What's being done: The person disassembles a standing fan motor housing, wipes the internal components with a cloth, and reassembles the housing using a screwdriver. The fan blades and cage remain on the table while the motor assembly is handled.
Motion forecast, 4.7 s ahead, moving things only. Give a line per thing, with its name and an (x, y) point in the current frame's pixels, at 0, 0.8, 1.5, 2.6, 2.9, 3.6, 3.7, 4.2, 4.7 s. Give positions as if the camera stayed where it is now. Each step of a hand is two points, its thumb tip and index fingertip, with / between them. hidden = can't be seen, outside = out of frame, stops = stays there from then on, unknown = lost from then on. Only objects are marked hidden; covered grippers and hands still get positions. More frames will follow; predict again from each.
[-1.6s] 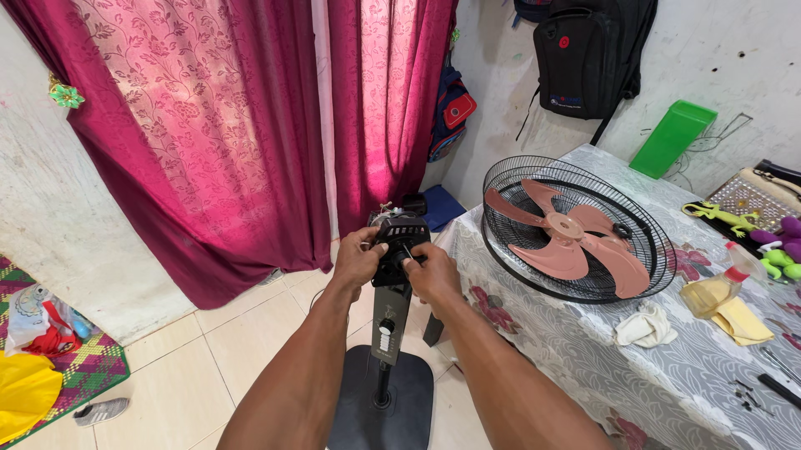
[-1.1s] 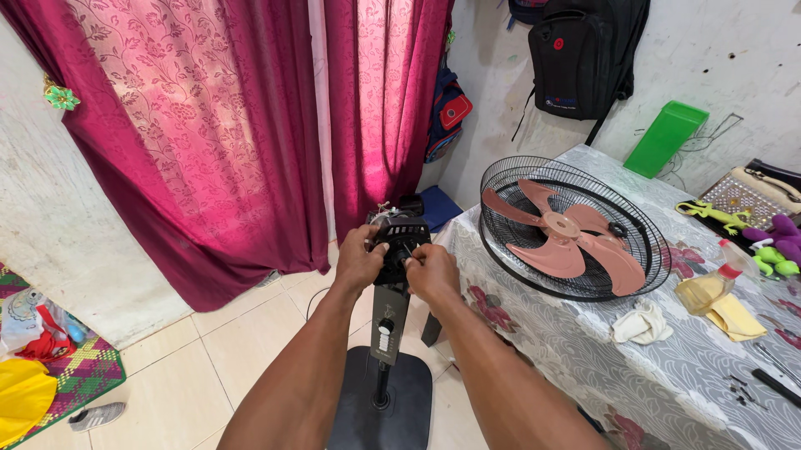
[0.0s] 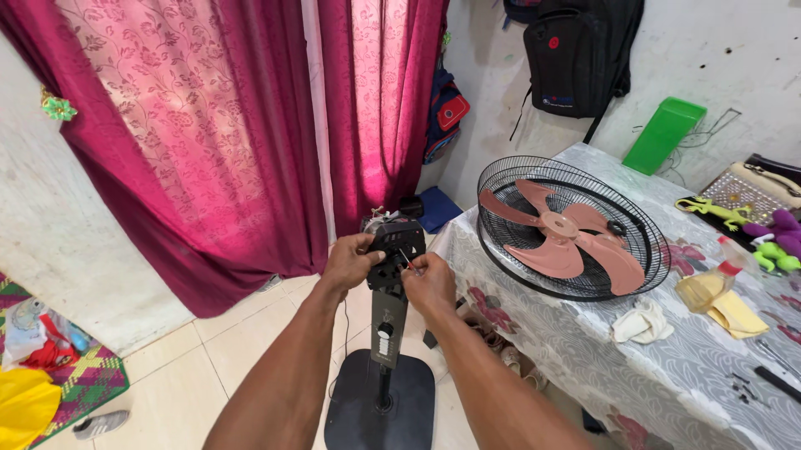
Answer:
left hand: (383, 255)/(385, 248) (391, 253)/(376, 225) (398, 246)/(382, 238) (393, 249)/(382, 227) (393, 249)/(379, 231) (393, 250)/(378, 234) stops
right hand: (405, 271)/(413, 268) (409, 262)/(415, 265) (412, 264)/(416, 269) (416, 267)/(421, 271) (411, 265)/(426, 263) (414, 266)/(422, 276) (408, 268)/(425, 269) (415, 265)/(430, 269) (416, 262)/(430, 265)

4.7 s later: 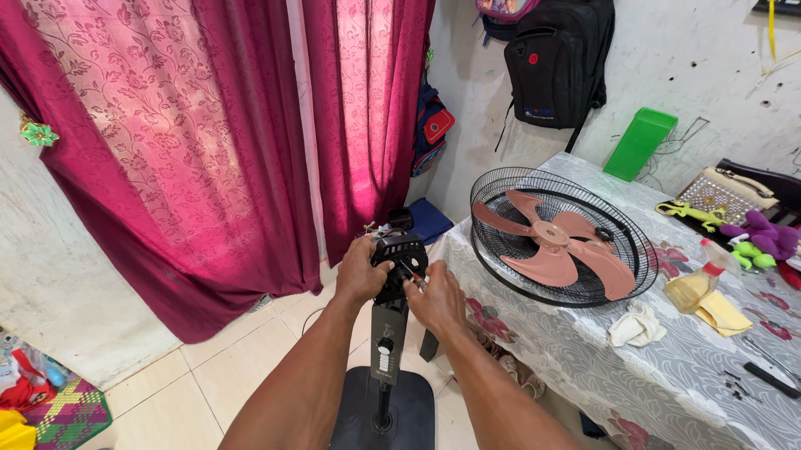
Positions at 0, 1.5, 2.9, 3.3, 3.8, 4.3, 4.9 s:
left hand: (392, 265)/(373, 252) (393, 271)/(381, 266) (395, 273)/(397, 259) (393, 266)/(396, 251) (392, 271)/(397, 262) (389, 271)/(381, 248) (392, 271)/(374, 253)
right hand: (414, 276)/(428, 278) (412, 285)/(424, 286) (416, 287)/(422, 277) (413, 280)/(415, 266) (412, 287)/(415, 277) stops

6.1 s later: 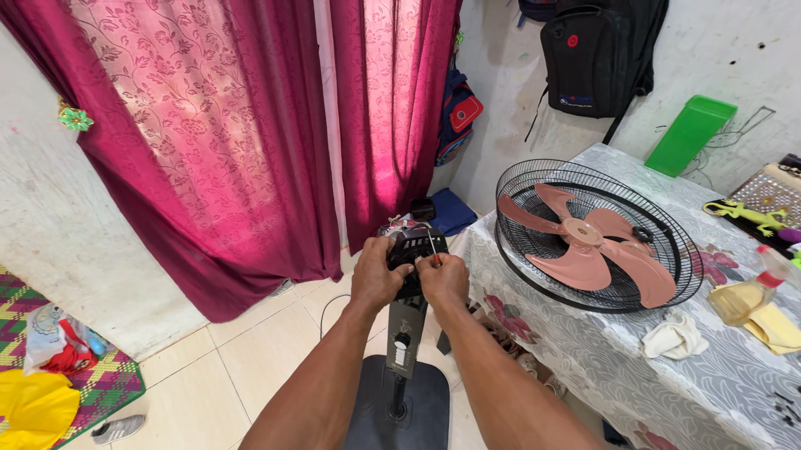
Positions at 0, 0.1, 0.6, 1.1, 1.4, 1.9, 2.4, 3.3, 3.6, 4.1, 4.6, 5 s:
red-handled screwdriver: (436, 256) (436, 256) (434, 280) (442, 286) (441, 287) (437, 285) (448, 268) stops
left hand: (411, 269)/(392, 247) (411, 269)/(392, 246) (411, 270)/(392, 250) (407, 266)/(386, 257) (405, 268)/(383, 260) (403, 262)/(386, 254) (405, 263)/(386, 255) (405, 266)/(387, 255) (405, 266)/(389, 253) (405, 264)/(387, 255) (405, 263)/(390, 252) (407, 258)/(396, 258)
right hand: (417, 260)/(421, 270) (418, 260)/(423, 269) (438, 272)/(442, 283) (441, 278)/(444, 283) (437, 277)/(441, 283) (431, 274)/(441, 282) (427, 270)/(430, 278) (429, 269)/(433, 278) (430, 269)/(432, 277) (426, 264)/(430, 269) stops

